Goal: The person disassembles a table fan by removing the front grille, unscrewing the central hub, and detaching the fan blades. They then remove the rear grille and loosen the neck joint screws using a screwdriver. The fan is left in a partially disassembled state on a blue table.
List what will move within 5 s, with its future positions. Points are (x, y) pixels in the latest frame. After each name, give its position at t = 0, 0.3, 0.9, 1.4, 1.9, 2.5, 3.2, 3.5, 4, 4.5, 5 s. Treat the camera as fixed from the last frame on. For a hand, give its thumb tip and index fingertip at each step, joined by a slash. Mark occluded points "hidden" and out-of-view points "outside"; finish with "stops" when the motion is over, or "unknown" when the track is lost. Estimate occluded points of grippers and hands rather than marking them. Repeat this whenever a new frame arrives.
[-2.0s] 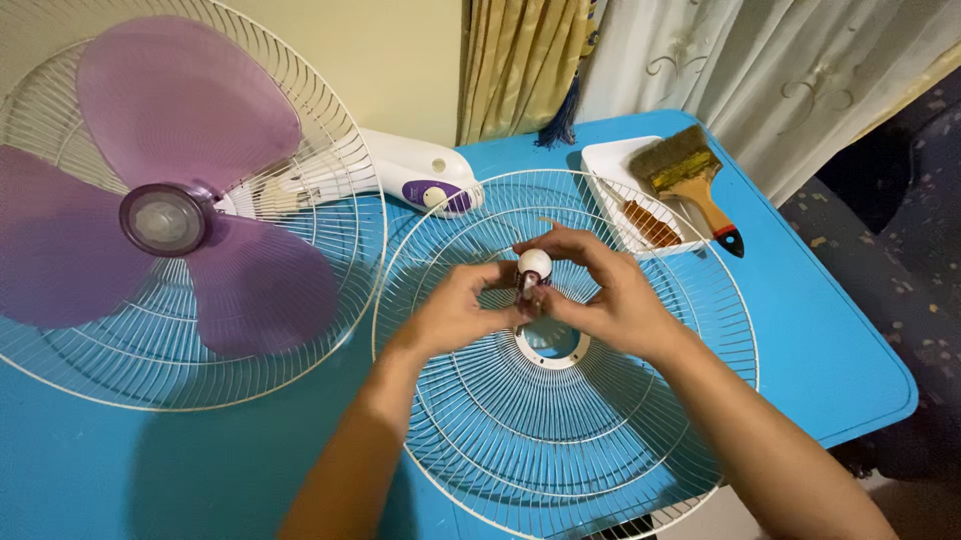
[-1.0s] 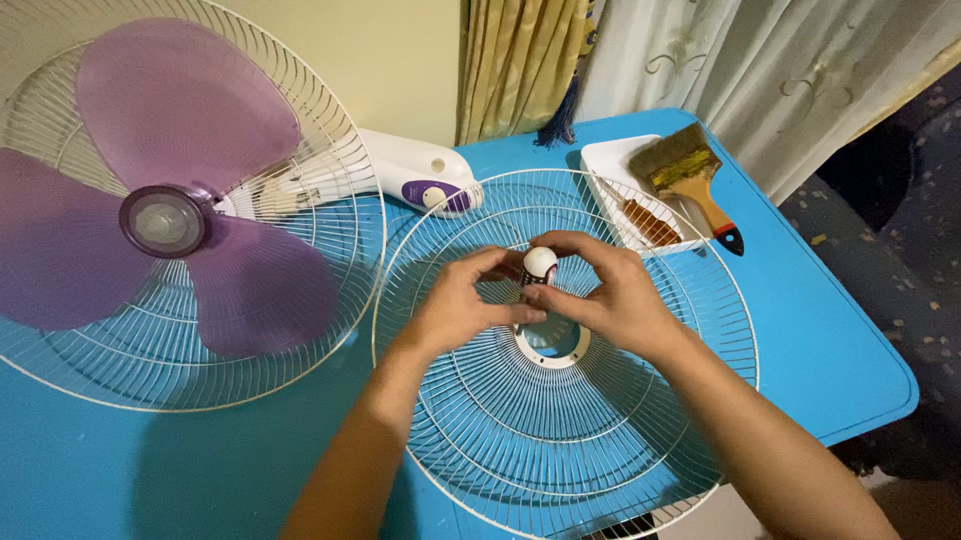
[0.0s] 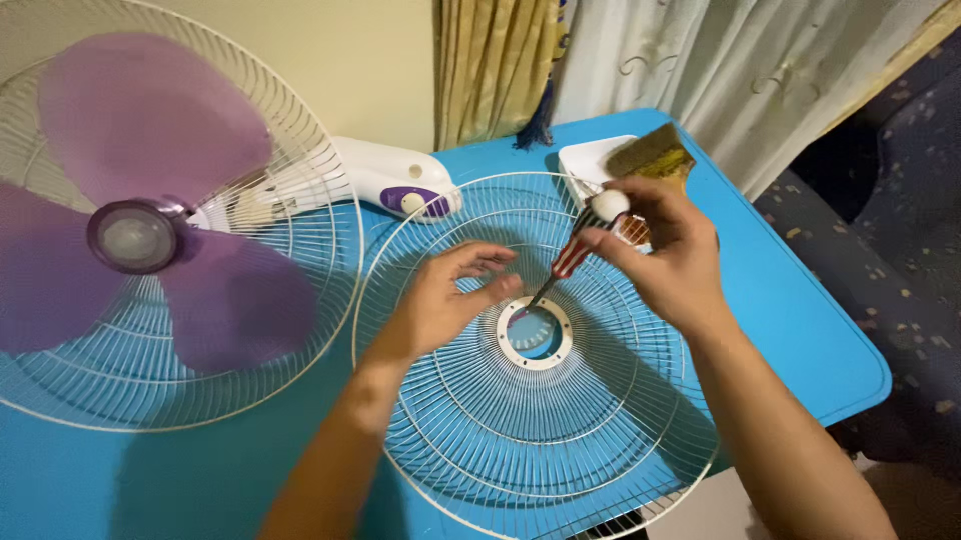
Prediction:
screwdriver with stars-and-stripes handle: (575, 252) (673, 205) (823, 183) (771, 208) (783, 194) (790, 207) (817, 244) (728, 220) (681, 216) (662, 212) (646, 213)
left hand: (517, 286)/(513, 258) (545, 268)/(547, 253) (591, 271)/(588, 261) (590, 271)/(587, 261) (572, 276)/(570, 266) (573, 302)/(568, 285) (581, 351)/(580, 303) (576, 352)/(578, 304) (556, 340)/(571, 304) (503, 310)/(520, 280) (384, 355)/(344, 332)
right hand: (591, 240)/(611, 188) (710, 179)/(737, 145) (886, 165)/(913, 155) (804, 192)/(833, 178) (827, 184)/(864, 171) (845, 222)/(877, 224) (841, 277)/(874, 293) (759, 239)/(785, 244) (691, 236)/(714, 234) (702, 236)/(698, 235) (715, 275)/(719, 281)

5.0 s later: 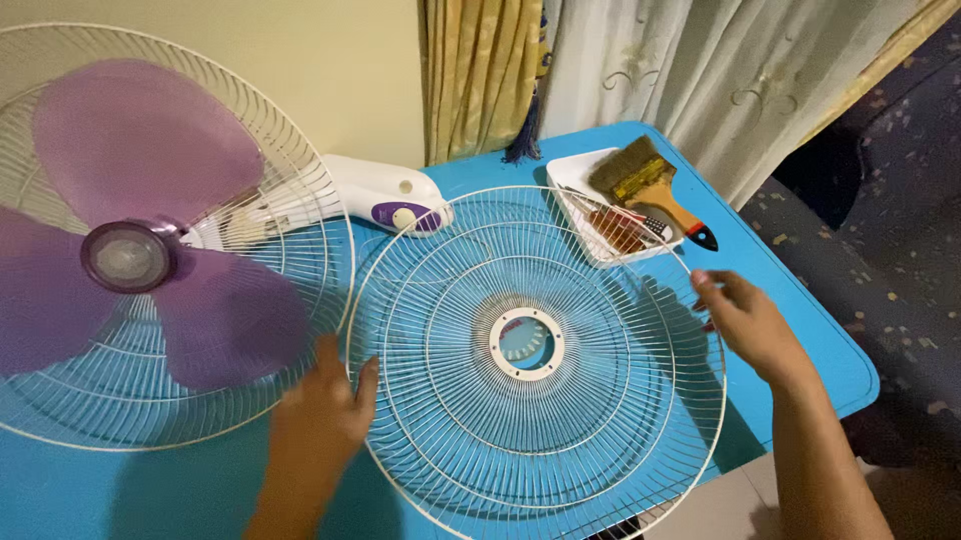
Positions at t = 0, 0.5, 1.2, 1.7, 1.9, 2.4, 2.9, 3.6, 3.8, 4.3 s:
white wire front fan grille: (527, 348) (536, 348) (382, 253) outside outside outside outside outside outside outside
left hand: (372, 366)/(333, 343) (378, 381)/(382, 359) (190, 410)/(204, 379) outside outside outside outside outside outside outside
right hand: (697, 280)/(703, 286) (696, 310)/(676, 318) (585, 224)/(569, 227) (252, 185)/(241, 150) outside/(0, 242) outside outside outside outside outside

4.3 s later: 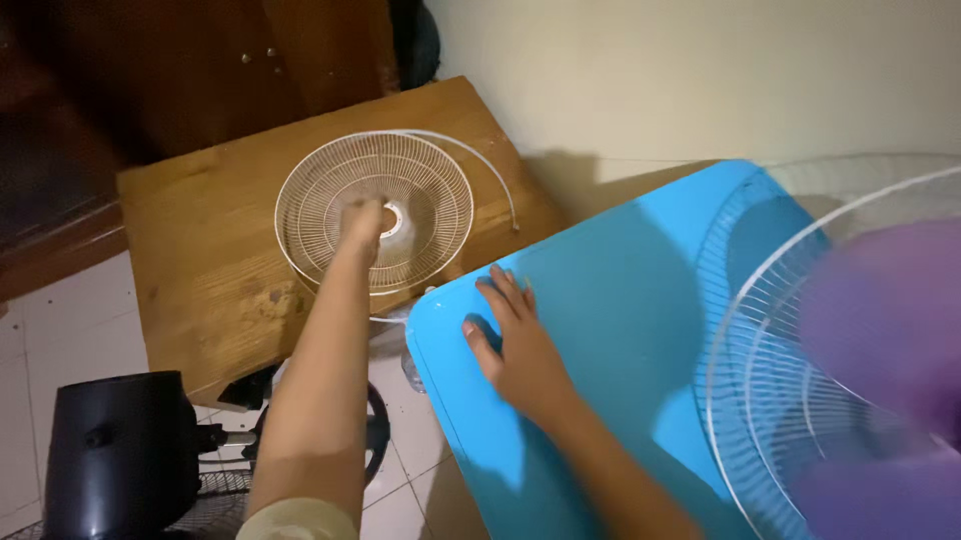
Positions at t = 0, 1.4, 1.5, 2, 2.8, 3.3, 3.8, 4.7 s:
left hand: (383, 196)/(377, 198) outside outside outside outside outside outside outside
right hand: (469, 330)/(482, 287) outside outside outside outside outside outside outside

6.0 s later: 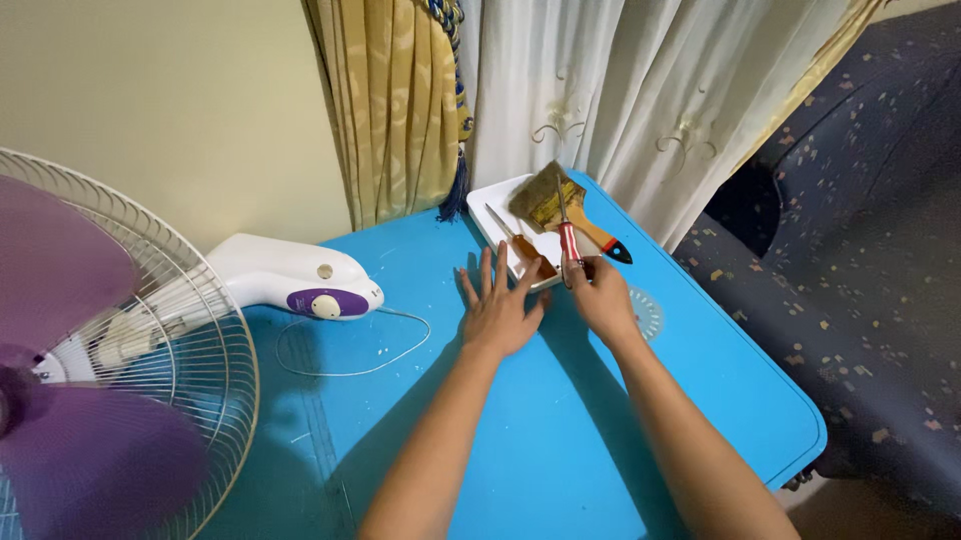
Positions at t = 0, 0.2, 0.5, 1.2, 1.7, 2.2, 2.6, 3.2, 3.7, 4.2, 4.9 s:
screwdriver with stars-and-stripes handle: (569, 240) (558, 250) (537, 259) (478, 268) (426, 327) (423, 380) (466, 319) (488, 311) (468, 321) stops
white fan with purple blades: (68, 368) (68, 368) (68, 368) (68, 368) (68, 368) (68, 368) (68, 368) (68, 368) (68, 368) (65, 361) outside
left hand: (543, 301)/(535, 260) (517, 281)/(511, 254) (484, 308)/(481, 283) (370, 432)/(379, 392) (170, 530)/(114, 486) (197, 526)/(170, 474) (214, 529)/(191, 488) (286, 480)/(272, 431) outside outside outside
right hand: (572, 260)/(576, 265) (561, 273)/(568, 274) (552, 278)/(559, 278) (495, 288)/(504, 279) (449, 345)/(450, 324) (449, 386)/(438, 363) (491, 338)/(491, 313) (503, 336)/(512, 311) (352, 376)/(365, 336) (243, 356)/(238, 329) (205, 332)/(200, 346)

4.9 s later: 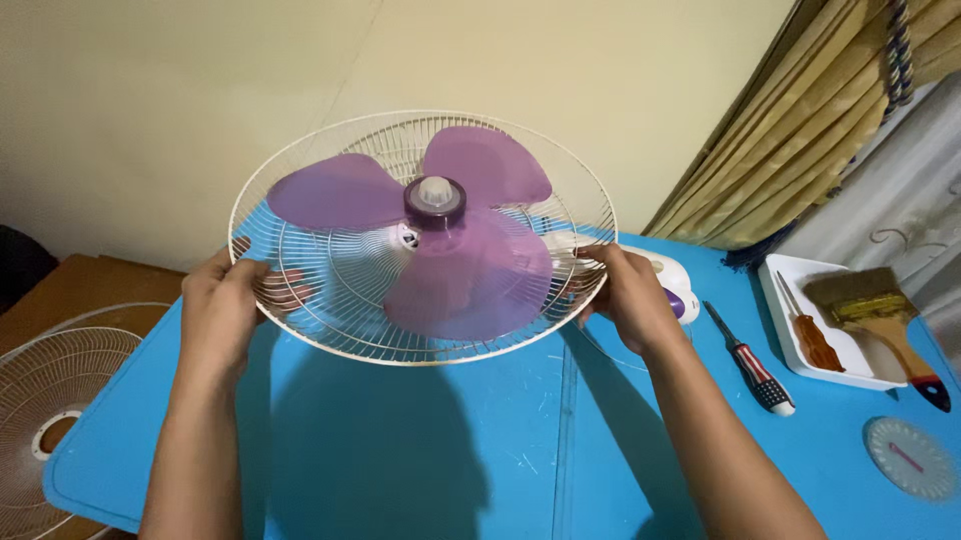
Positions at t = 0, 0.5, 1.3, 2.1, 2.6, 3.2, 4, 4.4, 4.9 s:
screwdriver with stars-and-stripes handle: (749, 361) (749, 361) (749, 361) (749, 361) (749, 361) (749, 361) (749, 361) (757, 341) (769, 358)
white fan with purple blades: (446, 235) (439, 256) (450, 242) (465, 236) (477, 247) (466, 235) (487, 245) stops
left hand: (259, 259)/(279, 248) (229, 200)/(270, 216) (351, 246)/(280, 224) (471, 296)/(389, 254) (497, 309)/(413, 269) (501, 304)/(458, 256) (508, 318)/(502, 275) (561, 340)/(561, 298) (578, 341)/(579, 305)
right hand: (600, 250)/(573, 257) (603, 205)/(572, 250) (612, 211)/(610, 240) (670, 244)/(676, 256) (688, 216)/(696, 254) (612, 284)/(628, 269) (634, 291)/(642, 278) (732, 353)/(770, 333) (774, 366)/(777, 378)

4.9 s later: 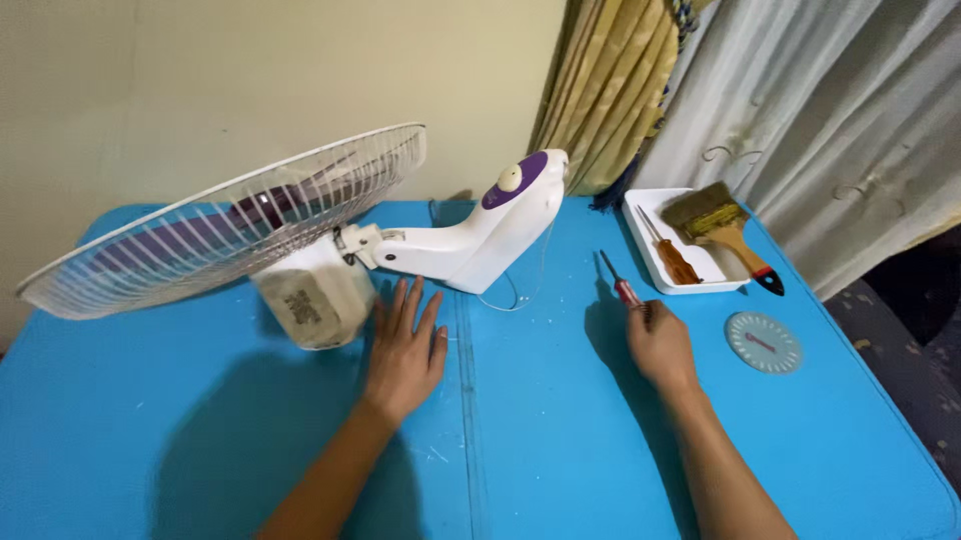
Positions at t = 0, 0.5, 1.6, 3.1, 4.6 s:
screwdriver with stars-and-stripes handle: (626, 294) (484, 305) (358, 324) (315, 337) (312, 340)
white fan with purple blades: (330, 249) (330, 254) (324, 256) (311, 260) (309, 261)
left hand: (443, 330)/(437, 293) (341, 308)/(330, 273) (341, 310)/(325, 273) (320, 320)/(320, 297) (360, 346)/(343, 321)
right hand: (631, 301)/(638, 310) (510, 324)/(503, 331) (408, 325)/(396, 335) (384, 312)/(352, 333) (385, 317)/(359, 331)

